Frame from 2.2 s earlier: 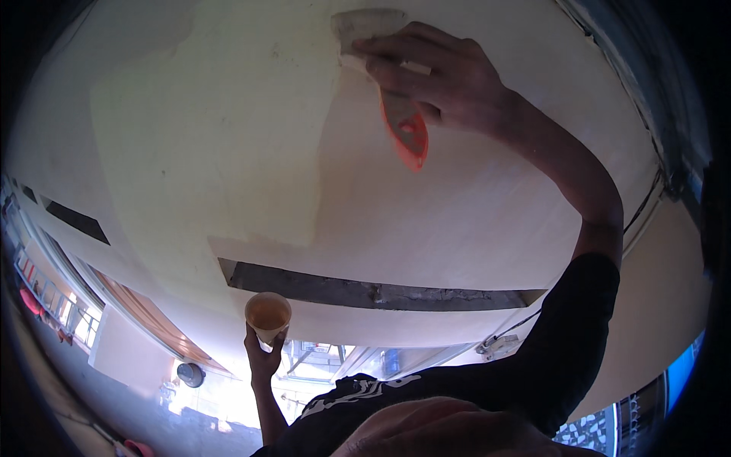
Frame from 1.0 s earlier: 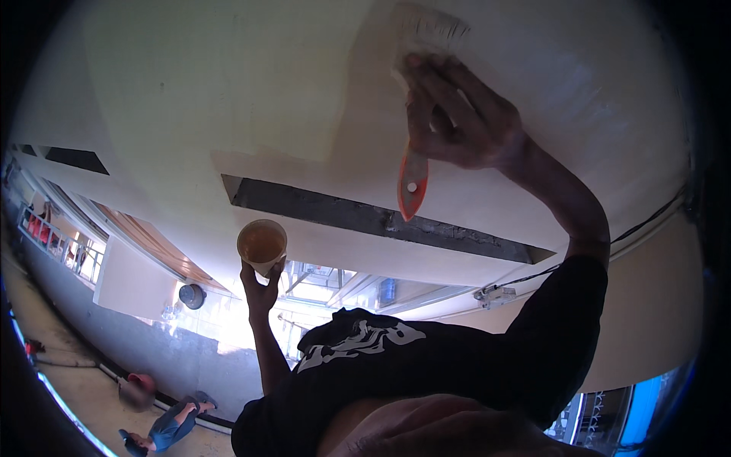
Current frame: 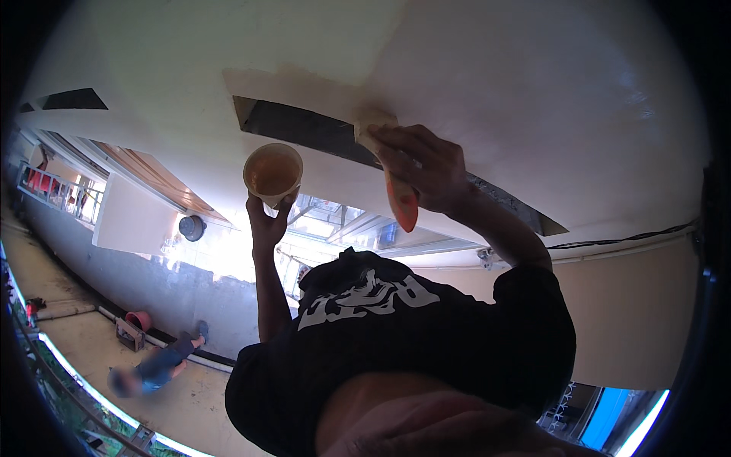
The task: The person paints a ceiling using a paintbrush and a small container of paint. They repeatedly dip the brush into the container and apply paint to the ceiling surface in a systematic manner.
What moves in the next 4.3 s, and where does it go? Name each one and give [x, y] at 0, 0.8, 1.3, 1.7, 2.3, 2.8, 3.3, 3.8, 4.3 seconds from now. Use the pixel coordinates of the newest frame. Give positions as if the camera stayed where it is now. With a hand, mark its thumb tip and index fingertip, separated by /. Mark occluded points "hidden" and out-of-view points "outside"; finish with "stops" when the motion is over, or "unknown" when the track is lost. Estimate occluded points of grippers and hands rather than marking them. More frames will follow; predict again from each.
paintbrush with orange handle: [391, 166] [404, 177] [383, 184] [340, 164] [294, 172] [305, 165] [319, 104] [281, 57] [214, 35]
small plastic paint cup: [273, 175] [272, 184] [307, 187] [291, 188] [288, 184] [278, 174] [264, 153] [253, 122] [241, 128]
left hand: [290, 194]/[271, 173] [288, 207]/[270, 182] [310, 202]/[289, 170] [302, 197]/[265, 172] [296, 190]/[261, 166] [301, 192]/[264, 168] [289, 171]/[254, 150] [276, 140]/[241, 124] [258, 138]/[231, 130]
right hand: [380, 163]/[381, 151] [383, 177]/[390, 159] [363, 191]/[370, 171] [325, 184]/[325, 164] [302, 176]/[299, 170] [304, 168]/[304, 158] [306, 120]/[323, 83] [265, 78]/[267, 54] [206, 11]/outside

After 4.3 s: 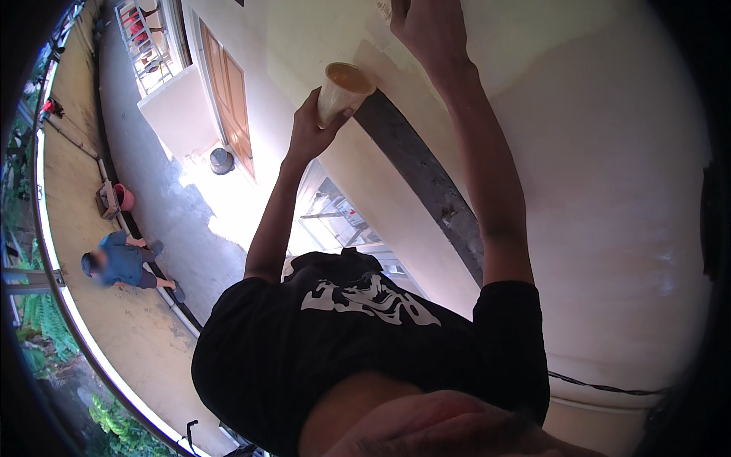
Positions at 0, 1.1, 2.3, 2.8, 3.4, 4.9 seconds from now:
small plastic paint cup: [343, 94] [335, 95] [331, 98] [323, 96] [336, 99] [344, 103]
left hand: [351, 110]/[333, 91] [343, 115]/[330, 96] [337, 116]/[326, 97] [330, 114]/[318, 97] [342, 117]/[332, 98] [350, 123]/[340, 104]

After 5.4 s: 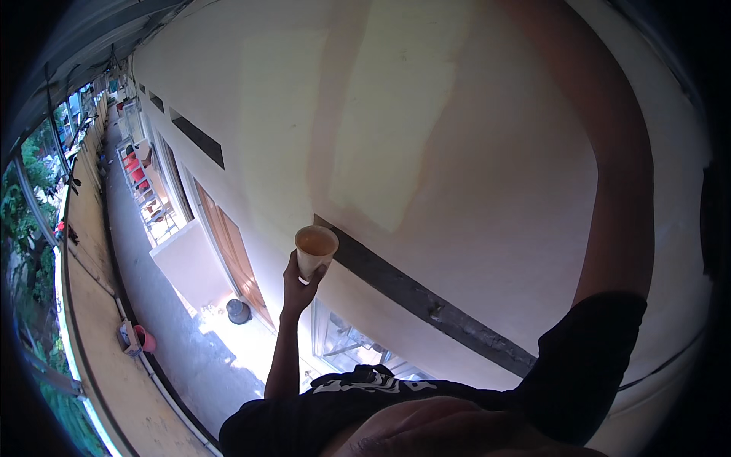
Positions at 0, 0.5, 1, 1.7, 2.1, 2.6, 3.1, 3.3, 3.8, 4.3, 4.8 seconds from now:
paintbrush with orange handle: hidden hidden hidden [435, 295] [398, 309] [387, 281] [389, 265] [393, 265] [387, 264] [373, 280] [345, 228]
small plastic paint cup: [315, 250] [310, 251] [314, 252] [361, 282] [374, 304] [369, 286] [357, 276] [353, 272] [347, 268] [336, 267] [307, 244]
left hand: [323, 266]/[310, 250] [320, 267]/[306, 250] [322, 268]/[310, 249] [371, 300]/[362, 267] [376, 314]/[373, 282] [369, 299]/[359, 264] [360, 290]/[346, 256] [357, 293]/[343, 260] [351, 291]/[336, 258] [337, 286]/[323, 253] [318, 262]/[298, 241]
right hand: outside outside outside [422, 315]/[424, 291] [387, 319]/[399, 300] [388, 286]/[396, 274] [384, 271]/[397, 259] [385, 272]/[402, 261] [383, 269]/[399, 261] [386, 295]/[391, 295] [347, 241]/[354, 240]

